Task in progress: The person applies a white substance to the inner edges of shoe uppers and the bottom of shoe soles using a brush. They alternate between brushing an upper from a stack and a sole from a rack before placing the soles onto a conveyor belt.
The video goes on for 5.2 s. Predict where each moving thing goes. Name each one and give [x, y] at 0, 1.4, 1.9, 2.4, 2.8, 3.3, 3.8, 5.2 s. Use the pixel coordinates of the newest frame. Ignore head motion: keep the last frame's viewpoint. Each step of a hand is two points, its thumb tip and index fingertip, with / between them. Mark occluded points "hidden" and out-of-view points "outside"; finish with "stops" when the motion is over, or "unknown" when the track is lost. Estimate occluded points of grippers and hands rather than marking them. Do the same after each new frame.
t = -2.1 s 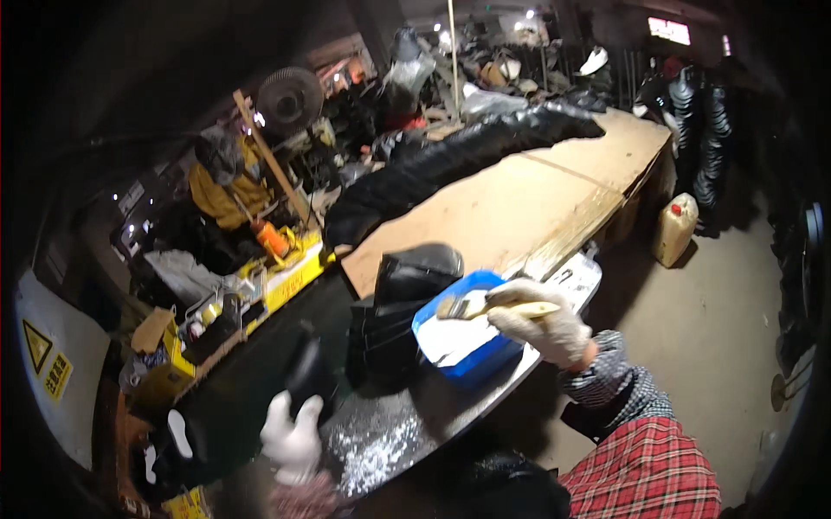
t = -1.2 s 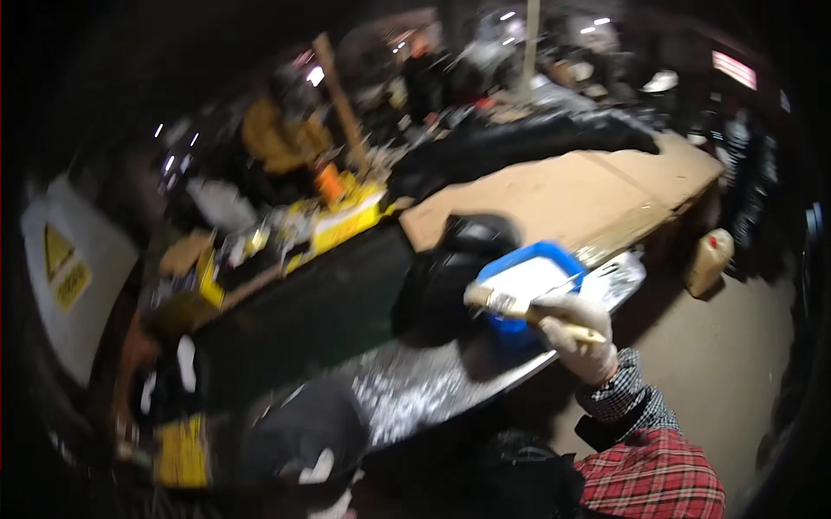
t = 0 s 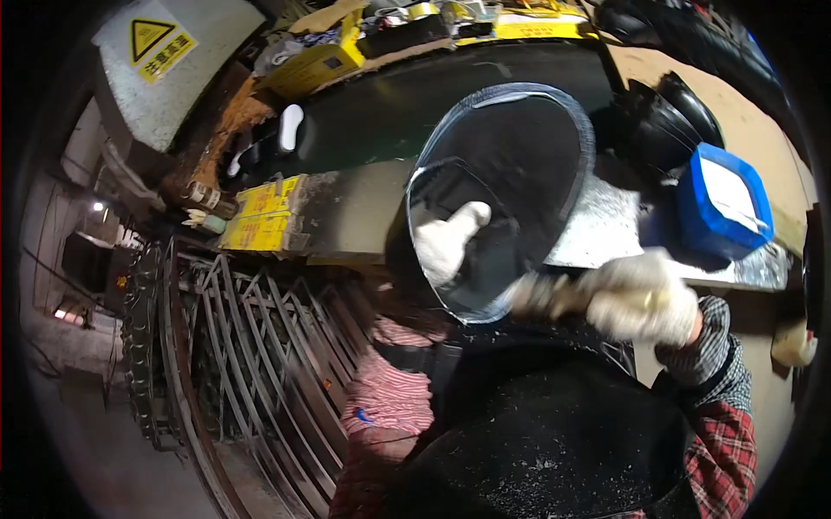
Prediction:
wooden-handled glue brush: [582, 301] [588, 240] [605, 228] [462, 179] [407, 163] [412, 137] [374, 216] [748, 264]
black shoe upper: [500, 201] [454, 256] [363, 127] [363, 127] [363, 127] [363, 127] [363, 127] hidden
white-bottomed shoe sole: hidden hidden hidden hidden hidden [413, 441] [367, 355] [491, 248]
left hand: [473, 210]/[486, 212] [461, 273]/[455, 252] [386, 146]/[386, 144] [427, 434]/[422, 432] [436, 412]/[436, 421] [422, 400]/[427, 408] [376, 373]/[388, 361] [455, 295]/[503, 301]
right hand: [598, 304]/[591, 284] [605, 249]/[599, 234] [621, 238]/[625, 227] [491, 222]/[479, 199] [442, 213]/[426, 195] [467, 194]/[440, 175] [390, 260]/[369, 236] [699, 397]/[716, 309]

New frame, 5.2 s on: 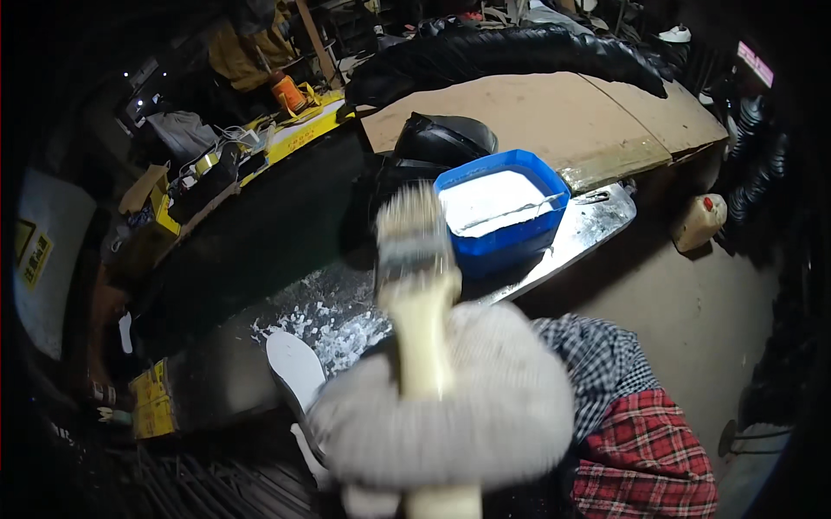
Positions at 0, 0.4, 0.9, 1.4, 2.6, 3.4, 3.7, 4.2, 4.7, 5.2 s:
wooden-handled glue brush: [421, 331] [533, 166] [551, 212] [333, 352] [338, 306] [521, 193] [554, 212] [548, 198] [389, 248] [236, 332]
white-bottomed shoe sole: [299, 379] [313, 388] [335, 390] [370, 397] [377, 381] [169, 280] stops
black shoe upper: hidden hidden hidden hidden hidden [370, 211] [382, 193] [247, 382] [224, 429] [204, 417]
left hand: [295, 427]/[336, 414] [283, 421]/[333, 415] [292, 432]/[347, 415] [316, 410]/[331, 388] [302, 431]/[349, 412] [208, 315]/[217, 311] [364, 210]/[371, 222] [212, 410]/[227, 386] [256, 443]/[264, 427] [248, 422]/[228, 405]
right hand: [375, 503]/[343, 425] [538, 157]/[533, 161] [554, 198]/[548, 202] [331, 345]/[335, 344] [347, 305]/[344, 297] [562, 221]/[556, 193] [586, 237]/[579, 215] [537, 195]/[543, 188] [416, 261]/[406, 235] [244, 339]/[242, 323]

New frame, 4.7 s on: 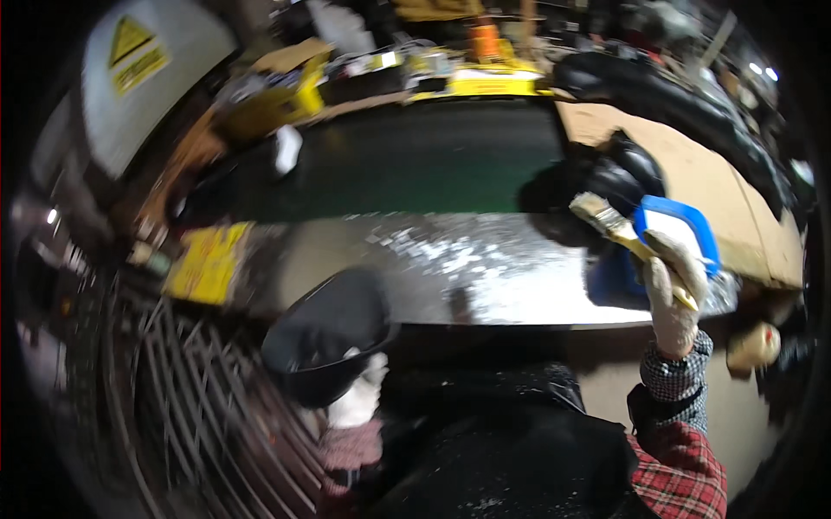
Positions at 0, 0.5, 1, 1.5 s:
wooden-handled glue brush: [631, 243] [429, 239] [360, 360] [533, 367]
black shoe upper: [330, 335] [332, 315] [395, 267] [424, 284]
left hand: [342, 360]/[360, 346] [358, 335]/[343, 309] [414, 322]/[405, 305] [406, 294]/[410, 300]
right hand: [650, 264]/[648, 240] [445, 251]/[438, 234] [363, 392]/[352, 344] [552, 366]/[549, 352]

